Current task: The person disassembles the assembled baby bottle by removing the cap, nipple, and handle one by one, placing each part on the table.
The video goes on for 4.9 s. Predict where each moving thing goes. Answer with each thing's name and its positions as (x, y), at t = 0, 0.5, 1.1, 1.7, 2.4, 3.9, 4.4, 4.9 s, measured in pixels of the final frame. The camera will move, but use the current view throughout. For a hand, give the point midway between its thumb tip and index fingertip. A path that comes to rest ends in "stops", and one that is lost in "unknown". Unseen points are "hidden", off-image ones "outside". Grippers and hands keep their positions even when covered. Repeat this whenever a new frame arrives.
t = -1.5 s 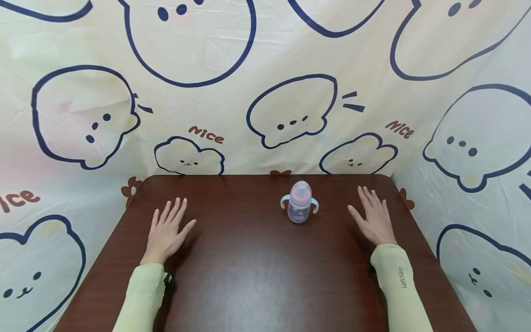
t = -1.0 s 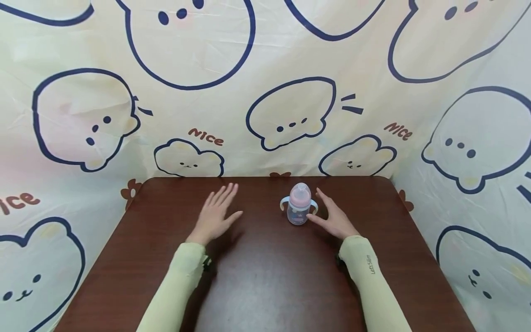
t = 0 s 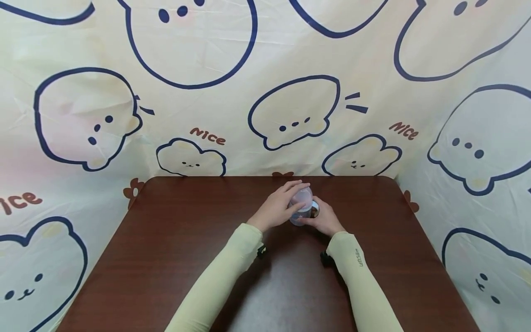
clear dome bottle cap: (302, 194) (296, 195) (289, 194) (281, 194) (276, 198) stops
pink collar with nipple and straw: (303, 202) (299, 203) (294, 202) (288, 200) (284, 202) stops
left hand: (302, 195) (294, 194) (287, 194) (279, 194) (275, 200) (280, 196) stops

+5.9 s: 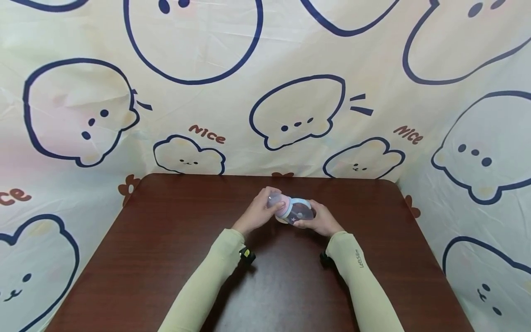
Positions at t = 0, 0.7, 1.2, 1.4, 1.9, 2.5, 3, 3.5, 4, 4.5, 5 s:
clear dome bottle cap: (275, 200) (273, 200) (272, 200) (272, 201) (270, 201) (261, 198) (252, 198) (242, 199) (229, 193) (214, 188) (208, 186)
left hand: (277, 198) (275, 199) (275, 199) (275, 199) (272, 198) (263, 194) (253, 193) (244, 196) (230, 191) (214, 185) (208, 183)

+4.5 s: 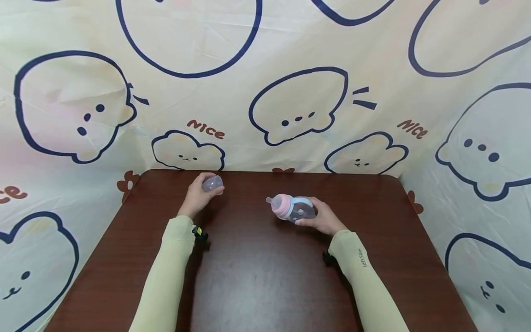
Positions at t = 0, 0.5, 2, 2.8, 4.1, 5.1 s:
left hand: (214, 181) (208, 179) (205, 177) (203, 180) (201, 186) (202, 187)

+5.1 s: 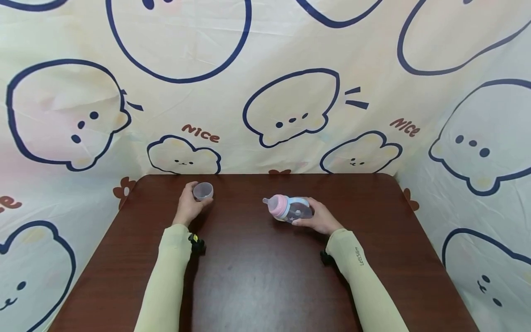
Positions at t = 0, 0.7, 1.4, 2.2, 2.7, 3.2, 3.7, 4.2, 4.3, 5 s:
left hand: (199, 191) (222, 188) (273, 200) (279, 203) stops

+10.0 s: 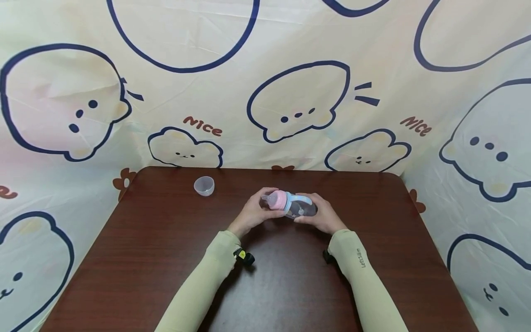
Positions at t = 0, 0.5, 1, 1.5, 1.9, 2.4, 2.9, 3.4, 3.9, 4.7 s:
pink collar with nipple and straw: (277, 200) (277, 200) (277, 200) (277, 200) (276, 199) (275, 198) (270, 196) (267, 194) (262, 188) (259, 181)
left hand: (276, 202) (275, 203) (275, 203) (277, 203) (276, 202) (274, 201) (271, 198) (268, 196) (263, 191) (259, 182)

